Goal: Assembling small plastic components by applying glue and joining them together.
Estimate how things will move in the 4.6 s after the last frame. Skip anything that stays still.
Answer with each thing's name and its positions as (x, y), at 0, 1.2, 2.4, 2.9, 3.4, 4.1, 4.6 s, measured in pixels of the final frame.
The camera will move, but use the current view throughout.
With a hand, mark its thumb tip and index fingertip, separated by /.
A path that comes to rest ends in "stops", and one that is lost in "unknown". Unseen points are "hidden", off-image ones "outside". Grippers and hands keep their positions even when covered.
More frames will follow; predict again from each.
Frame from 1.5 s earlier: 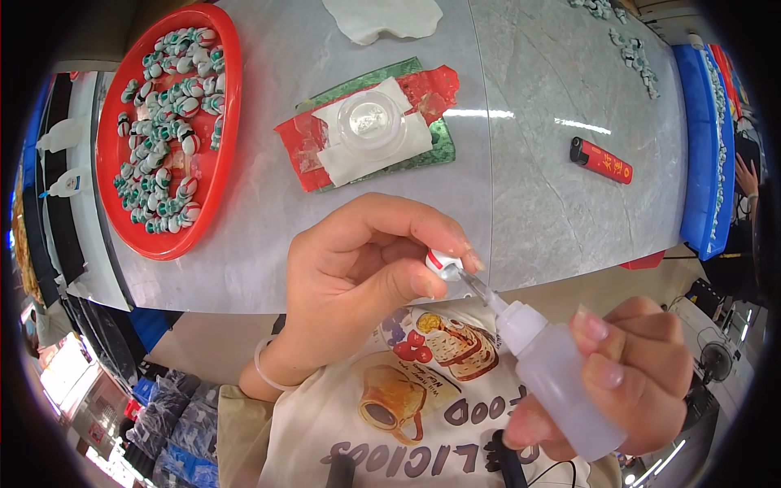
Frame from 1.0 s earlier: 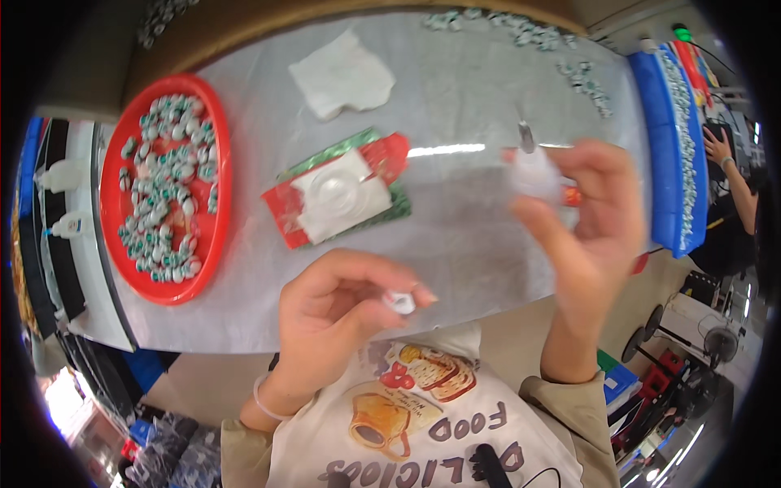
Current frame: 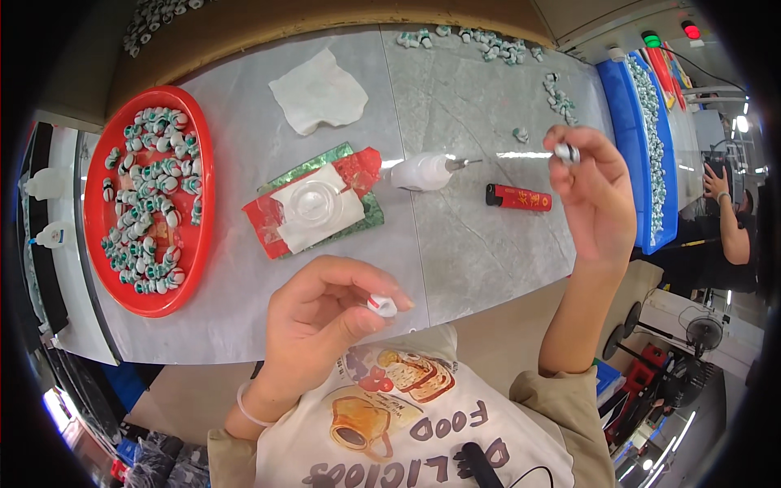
white toy head with red stripe: (382, 305) (393, 318) (393, 302) hidden hidden hidden hidden
small white, teal and black toy body: (566, 152) (411, 319) (407, 309) hidden hidden hidden hidden
left hand: (381, 321)/(380, 286) (395, 332)/(385, 309) (402, 329)/(407, 291) (166, 243)/(161, 224) (166, 208)/(142, 151) (157, 261)/(141, 188) (157, 244)/(146, 186)
right hand: (584, 163)/(568, 136) (411, 329)/(431, 321) (397, 351)/(406, 310) (439, 320)/(435, 277) (436, 280)/(437, 265) (432, 277)/(435, 267) (439, 275)/(437, 268)

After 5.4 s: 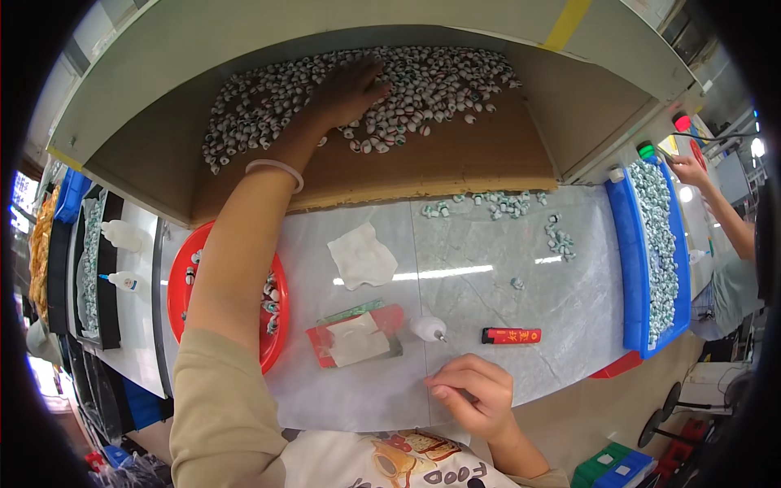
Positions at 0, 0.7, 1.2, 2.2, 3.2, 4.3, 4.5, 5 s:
translucent glue bottle with needle tip: (428, 328) (428, 328) (428, 328) (428, 328) (453, 362) (460, 451) (459, 453) (445, 453)
left hand: (384, 89)/(377, 66) (344, 99)/(343, 90) (336, 99)/(336, 90) (314, 124)/(318, 118) (379, 416)/(375, 389) (396, 420)/(389, 394) (398, 421)/(387, 393) (391, 416)/(389, 395)
right hand: (438, 387)/(436, 381) (435, 392)/(433, 385) (440, 387)/(438, 381) (435, 376)/(436, 373) (443, 377)/(448, 338) (434, 485)/(462, 429) (437, 486)/(457, 430) outside/(441, 437)

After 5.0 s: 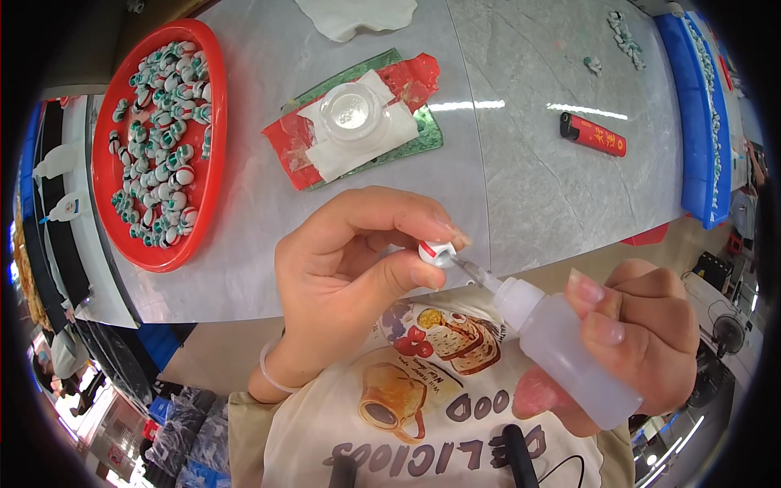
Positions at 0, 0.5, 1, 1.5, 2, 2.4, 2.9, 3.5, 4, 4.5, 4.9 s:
translucent glue bottle with needle tip: (571, 354) (560, 368) (560, 370) (559, 367) (561, 362) (557, 368) (569, 359) (604, 157) (502, 129) stops
white toy head with red stripe: (437, 253) (439, 252) (436, 252) (434, 252) (434, 252) (434, 252) (437, 251) (440, 253) (429, 251) (412, 248) (422, 247)
small white, teal and black toy body: hidden hidden hidden hidden hidden hidden hidden hidden (642, 54) (621, 97) (570, 248)
right hand: (495, 418)/(587, 321) (494, 418)/(592, 348) (490, 419)/(586, 346) (488, 414)/(585, 344) (486, 418)/(587, 339) (493, 421)/(595, 346) (493, 415)/(594, 335) (583, 188)/(630, 142) (646, 72)/(648, 52) (641, 106)/(634, 91) (575, 269)/(580, 236)

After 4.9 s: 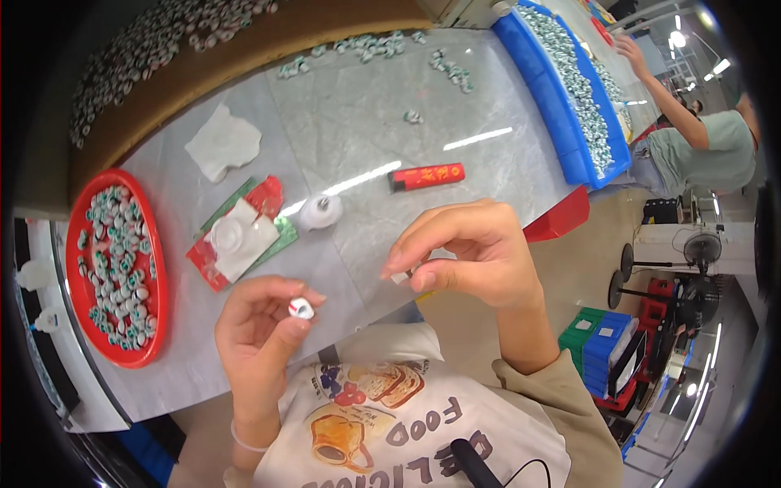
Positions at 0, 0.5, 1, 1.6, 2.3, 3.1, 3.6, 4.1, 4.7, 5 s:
translucent glue bottle with needle tip: (321, 211) (321, 211) (321, 211) (321, 211) (321, 211) (321, 211) (321, 211) (321, 211) (388, 219) (432, 255)
white toy head with red stripe: (300, 309) (314, 314) (320, 326) (331, 331) (342, 330) hidden hidden hidden hidden hidden
small white, teal and black toy body: (402, 276) (346, 307) (338, 321) (345, 328) (353, 345) hidden hidden hidden hidden hidden
white toy head with red stripe: hidden hidden hidden hidden hidden hidden hidden (114, 57) (275, 304) (309, 307)
left hand: (308, 320)/(294, 290) (320, 330)/(303, 294) (333, 344)/(309, 316) (328, 331)/(319, 329) (356, 370)/(343, 323) (79, 158)/(85, 143) (120, 60)/(115, 56) (111, 62)/(117, 54) (289, 319)/(274, 293) (311, 324)/(304, 292)
right hand: (414, 289)/(406, 264) (358, 318)/(349, 291) (347, 337)/(352, 316) (352, 341)/(357, 327) (354, 375)/(369, 305) (372, 290)/(391, 263) (369, 272)/(385, 256) (365, 223)/(375, 181) (395, 242)/(391, 192) (464, 283)/(454, 202)

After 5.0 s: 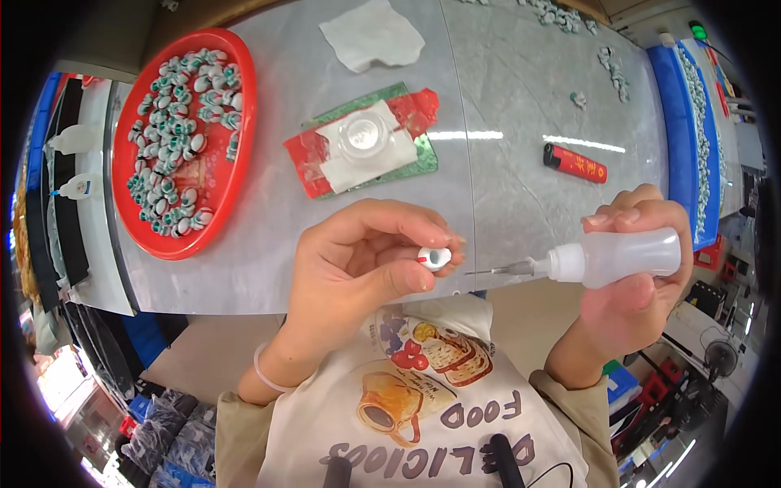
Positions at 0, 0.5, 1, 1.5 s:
translucent glue bottle with needle tip: (620, 257) (599, 268) (602, 272) (552, 293)
left hand: (429, 278)/(433, 237) (439, 281)/(441, 237) (449, 264)/(432, 220) (456, 271)/(438, 232)
right hand: (635, 298)/(626, 208) (602, 331)/(620, 230) (616, 338)/(620, 239) (495, 352)/(525, 215)

